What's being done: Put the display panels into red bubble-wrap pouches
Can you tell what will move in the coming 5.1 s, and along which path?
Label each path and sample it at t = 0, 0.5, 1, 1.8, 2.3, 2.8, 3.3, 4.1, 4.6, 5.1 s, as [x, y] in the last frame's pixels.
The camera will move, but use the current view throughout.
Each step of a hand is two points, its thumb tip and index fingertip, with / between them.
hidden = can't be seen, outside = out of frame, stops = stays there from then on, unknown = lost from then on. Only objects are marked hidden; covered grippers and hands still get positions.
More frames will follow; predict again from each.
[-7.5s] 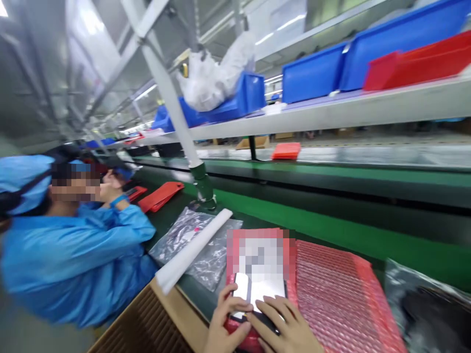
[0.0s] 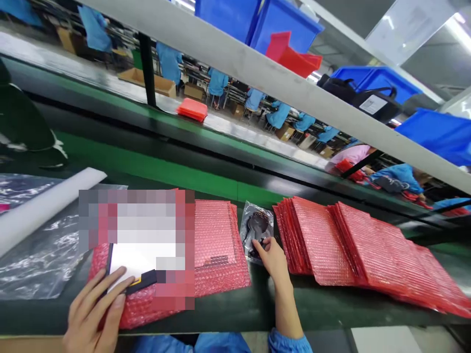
curved black flex cable: hidden [256, 235] [249, 231] [137, 232] [134, 227] [136, 230] [129, 228] [130, 231] [130, 232] [134, 232]
left hand: [122, 298]/[132, 280] [121, 297]/[131, 278] [121, 294]/[133, 276] [119, 289]/[127, 275] [119, 288]/[125, 276] [119, 288]/[125, 276] [119, 288]/[123, 276] [122, 286]/[123, 270] [126, 285]/[126, 259] [137, 282]/[139, 257]
right hand: [256, 240]/[264, 246] [255, 251]/[266, 258] [250, 242]/[259, 250] [128, 264]/[147, 261] [131, 265]/[147, 261] [131, 266]/[148, 261] [133, 260]/[147, 260] [135, 261]/[144, 261] [136, 262]/[144, 260] [140, 262]/[151, 259]

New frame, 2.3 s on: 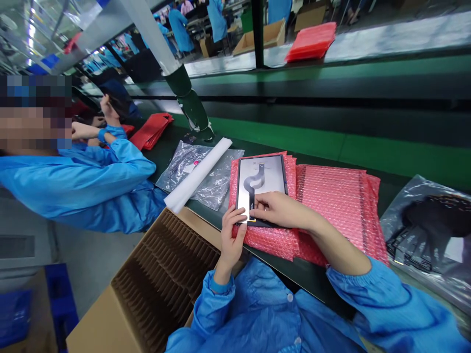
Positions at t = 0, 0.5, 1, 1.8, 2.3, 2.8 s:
left hand: [243, 224]/[246, 218] [243, 224]/[246, 218] [243, 224]/[245, 218] [245, 224]/[245, 214] [248, 224]/[248, 206] [254, 226]/[255, 209]

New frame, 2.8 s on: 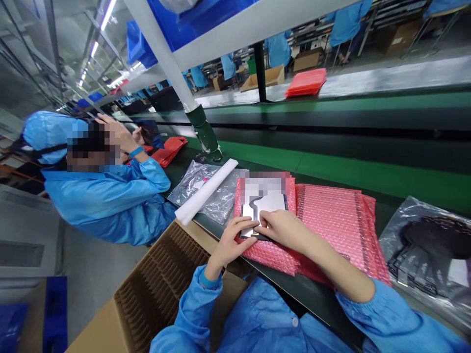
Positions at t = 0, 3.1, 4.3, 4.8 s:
red bubble-wrap pouch: [333, 227] [280, 209] [242, 217] [269, 225]
left hand: [256, 239]/[257, 223] [243, 202]/[269, 203] [198, 169]/[226, 165] [246, 178]/[239, 170]

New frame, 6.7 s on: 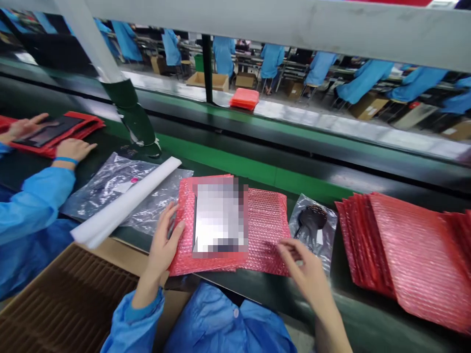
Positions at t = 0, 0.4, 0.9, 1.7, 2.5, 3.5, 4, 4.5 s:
curved black flex cable: hidden [310, 227] [317, 226] [279, 227] [213, 211] [218, 211] [215, 214] [214, 218]
left hand: [184, 220]/[182, 204] [204, 251]/[211, 244] [206, 248]/[213, 242] [206, 247]/[212, 245] [207, 248]/[209, 239] [207, 249]/[210, 237] [205, 255]/[212, 237] [204, 257]/[211, 240]
right hand: [280, 248]/[278, 246] [308, 242]/[318, 253] [321, 243]/[323, 248] [272, 230]/[276, 230] [203, 235]/[219, 237] [207, 237]/[221, 238] [214, 241]/[220, 234] [215, 255]/[211, 246]

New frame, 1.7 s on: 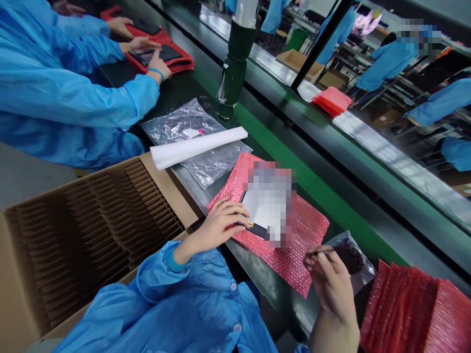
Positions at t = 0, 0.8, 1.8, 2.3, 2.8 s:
curved black flex cable: [318, 251] [261, 200] [264, 201] [256, 202] [255, 206]
left hand: [245, 226]/[249, 228] [244, 228]/[249, 221] [243, 228]/[250, 220] [239, 232]/[253, 221] [234, 232]/[247, 223]
right hand: [317, 251]/[315, 252] [251, 215]/[260, 225] [250, 219]/[259, 226] [249, 225]/[257, 222] [247, 237]/[246, 228]

